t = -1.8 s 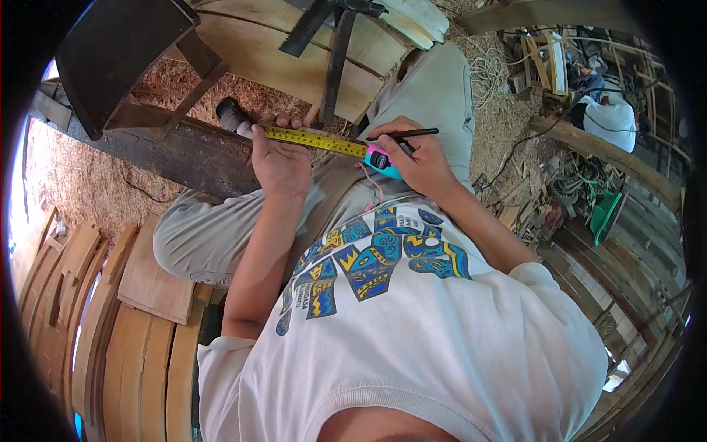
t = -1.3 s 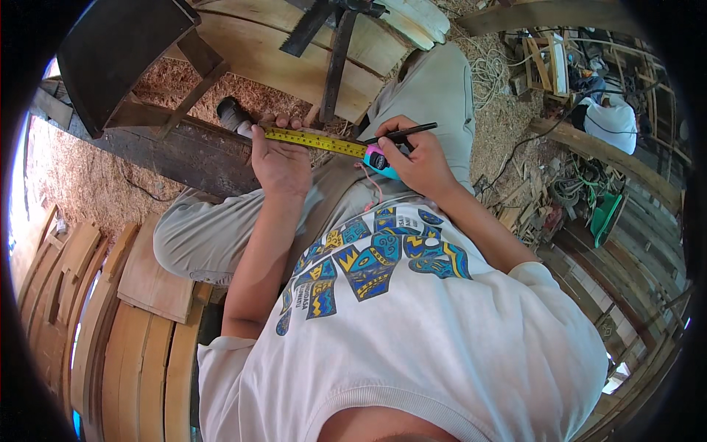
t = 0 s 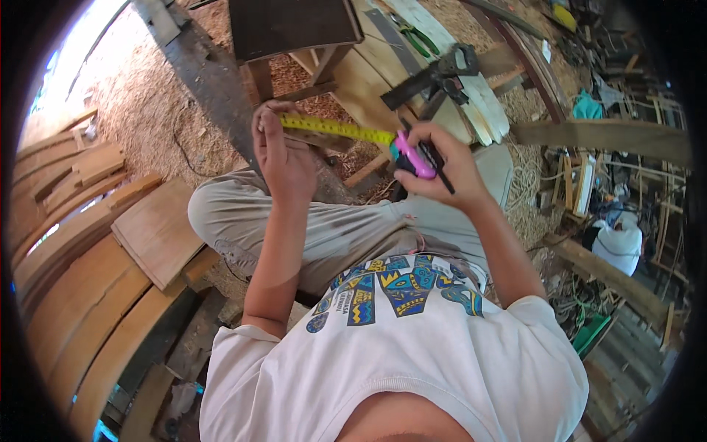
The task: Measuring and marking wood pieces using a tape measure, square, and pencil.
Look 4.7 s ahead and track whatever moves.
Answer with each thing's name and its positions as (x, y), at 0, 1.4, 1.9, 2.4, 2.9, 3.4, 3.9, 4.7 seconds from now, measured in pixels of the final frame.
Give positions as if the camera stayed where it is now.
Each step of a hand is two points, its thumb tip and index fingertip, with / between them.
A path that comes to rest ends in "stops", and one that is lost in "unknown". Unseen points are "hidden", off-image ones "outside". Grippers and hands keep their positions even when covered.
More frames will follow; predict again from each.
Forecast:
pink and teal tape measure: (412, 154) (413, 67) (412, 57) (406, 52) (406, 50) (406, 49) (400, 49) (389, 47)
black pen: (428, 157) (437, 78) (430, 66) (428, 63) (430, 61) (430, 60) (423, 59) (414, 47)
short wooden strip: (318, 139) (233, 89) (230, 83) (228, 85) (226, 80) (224, 81) stops
left hand: (265, 112)/(279, 103) (239, 65)/(234, 63) (241, 60)/(235, 57) (240, 59)/(232, 55) (240, 58)/(229, 53) (239, 59)/(229, 54) (239, 58)/(233, 52) (239, 55)/(233, 43)
right hand: (400, 173)/(411, 140) (401, 84)/(409, 50) (401, 74)/(408, 45) (394, 70)/(399, 39) (394, 69)/(400, 36) (394, 68)/(399, 35) (386, 69)/(392, 35) (382, 70)/(389, 32)

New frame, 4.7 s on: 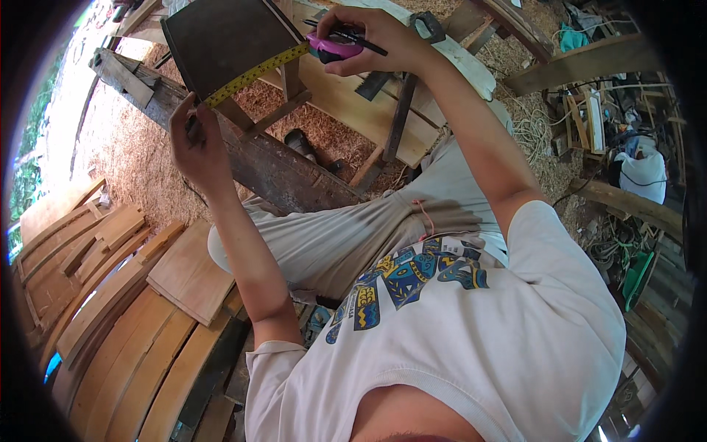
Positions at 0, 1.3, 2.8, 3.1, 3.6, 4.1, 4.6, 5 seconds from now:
black pen: (353, 38) (345, 30) (344, 18) stops
left hand: (203, 103)/(194, 95) (202, 103)/(193, 97) (200, 103)/(190, 108) (201, 103)/(194, 111) stops
right hand: (330, 72)/(327, 33) (324, 58)/(319, 33) (319, 47)/(313, 24) stops

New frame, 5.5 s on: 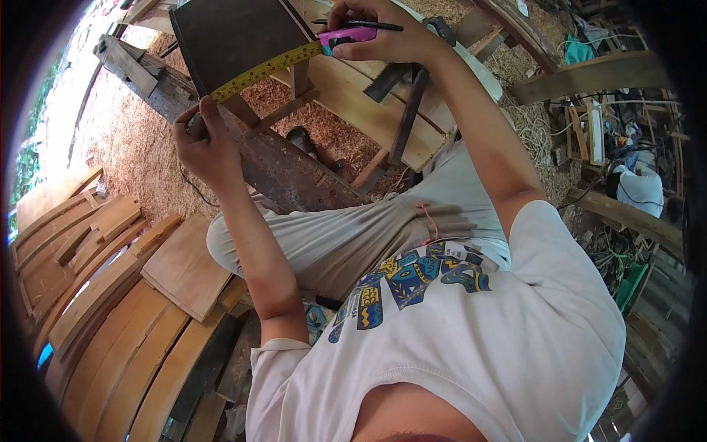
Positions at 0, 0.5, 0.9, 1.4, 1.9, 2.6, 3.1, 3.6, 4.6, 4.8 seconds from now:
pink and teal tape measure: (346, 41) (347, 42) (348, 43) (349, 43) (349, 44) (364, 62) (398, 109) (404, 122) (404, 132) (406, 132)
black pen: (362, 24) (364, 26) (364, 26) (365, 27) (365, 28) (380, 47) (415, 97) (418, 109) (418, 123) (421, 122)
short wooden strip: (197, 126) (198, 126) (198, 126) (199, 127) (200, 127) (208, 146) (258, 146) (264, 147) (257, 146) (263, 136)
left hand: (208, 94)/(207, 106) (209, 95)/(207, 106) (210, 94)/(207, 105) (213, 95)/(208, 106) (212, 95)/(206, 106) (220, 115)/(216, 125) (271, 127)/(267, 131) (279, 126)/(277, 130) (269, 127)/(271, 130) (252, 132)/(261, 124)
right hand: (339, 51)/(333, 26) (342, 54)/(335, 27) (341, 54)/(336, 29) (342, 54)/(338, 29) (343, 55)/(338, 29) (358, 75)/(351, 47) (392, 117)/(391, 95) (400, 127)/(399, 108) (393, 139)/(401, 121) (396, 137)/(405, 121)

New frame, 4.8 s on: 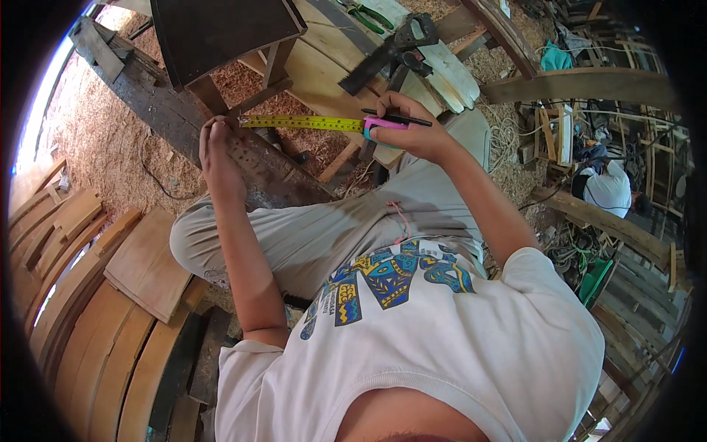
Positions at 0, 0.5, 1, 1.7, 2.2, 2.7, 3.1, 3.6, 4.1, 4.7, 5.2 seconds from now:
pink and teal tape measure: (382, 128) (372, 144) (367, 147) (385, 154) (429, 197) (425, 197) (424, 200) stops
black pen: (399, 118) (388, 128) (381, 130) (403, 136) (444, 187) (441, 182) (436, 182) (443, 177) (441, 182) stops
short wooden strip: (230, 127) (279, 135) (279, 136) (308, 145) (359, 165) stops
left hand: (219, 123)/(229, 114) (220, 133)/(240, 106) (222, 131)/(245, 103) (251, 121)/(263, 114) (312, 142)/(324, 140) (315, 141)/(325, 141) (316, 142)/(326, 143) (317, 145)/(327, 145) stops
right hand: (371, 133)/(381, 117) (362, 140)/(370, 127) (356, 141)/(362, 131) (373, 148)/(380, 138) (421, 193)/(427, 184) (423, 181)/(420, 176) (424, 172)/(412, 165) (423, 179)/(416, 175) (426, 182)/(424, 180) (423, 187)/(424, 185) (420, 188)/(422, 187)

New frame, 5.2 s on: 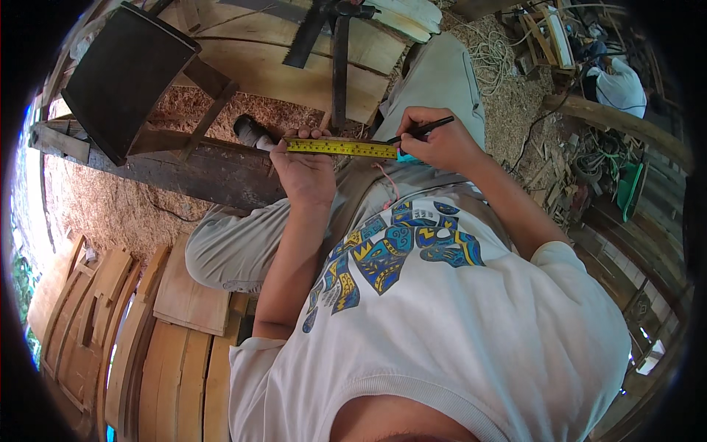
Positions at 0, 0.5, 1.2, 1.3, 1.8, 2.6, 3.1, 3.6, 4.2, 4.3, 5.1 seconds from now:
pink and teal tape measure: (409, 154) (408, 153) (407, 154) (407, 154) (407, 155) (407, 153) (407, 153) (409, 153) (362, 105) (360, 86) (227, 40)
black pen: (422, 129) (420, 129) (418, 129) (419, 129) (417, 129) (419, 128) (419, 127) (415, 142) (394, 102) (394, 85) hidden
short wooden strip: (336, 140) (335, 140) (335, 140) (335, 140) (335, 141) (335, 139) (336, 139) (328, 137) (292, 146) (292, 148) (293, 113)
left hand: (283, 137)/(292, 133) (282, 137)/(291, 131) (283, 136)/(292, 131) (282, 136)/(291, 131) (283, 136)/(292, 131) (283, 136)/(292, 130) (284, 136)/(292, 132) (278, 134)/(288, 131) (233, 156)/(263, 132) (238, 155)/(268, 133) (247, 115)/(254, 101)
right hand: (402, 138)/(405, 136) (404, 137)/(404, 135) (402, 138)/(403, 136) (401, 138)/(404, 136) (401, 138)/(403, 136) (402, 135)/(404, 134) (403, 134)/(405, 133) (403, 164)/(392, 141) (356, 121)/(357, 93) (351, 101)/(357, 70) (292, 32)/(297, 13)

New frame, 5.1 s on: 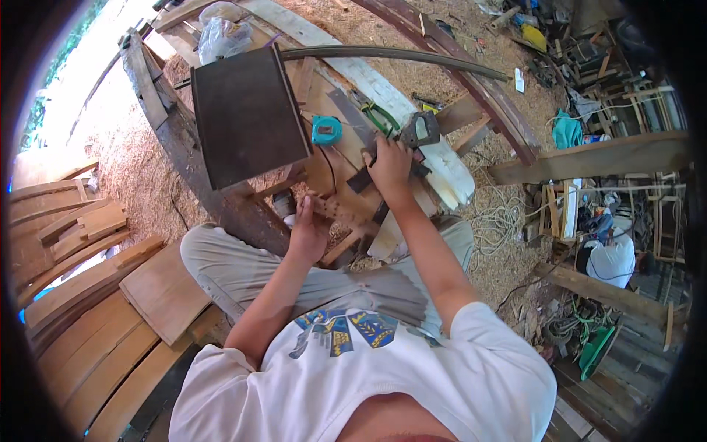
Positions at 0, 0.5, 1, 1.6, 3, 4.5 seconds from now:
black pen: hidden hidden hidden hidden (451, 248) (467, 158)
short wooden strip: (340, 213) (340, 193) (346, 178) (350, 182) (367, 218) (392, 109)
steel try square: (353, 117) (362, 117) (383, 93) (392, 83) (441, 214) (462, 98)
small hand saw with dark handle: (404, 141) (404, 141) (404, 141) (379, 127) hidden hidden
left hand: (309, 195)/(318, 187) (309, 183)/(314, 180) (325, 187)/(324, 183) (328, 195)/(330, 188) (348, 220)/(354, 211) (379, 121)/(378, 113)
right hand: (369, 148)/(380, 135) (376, 140)/(389, 132) (380, 130)/(399, 123) (382, 93)/(387, 91) (442, 227)/(440, 230) (458, 137)/(455, 126)

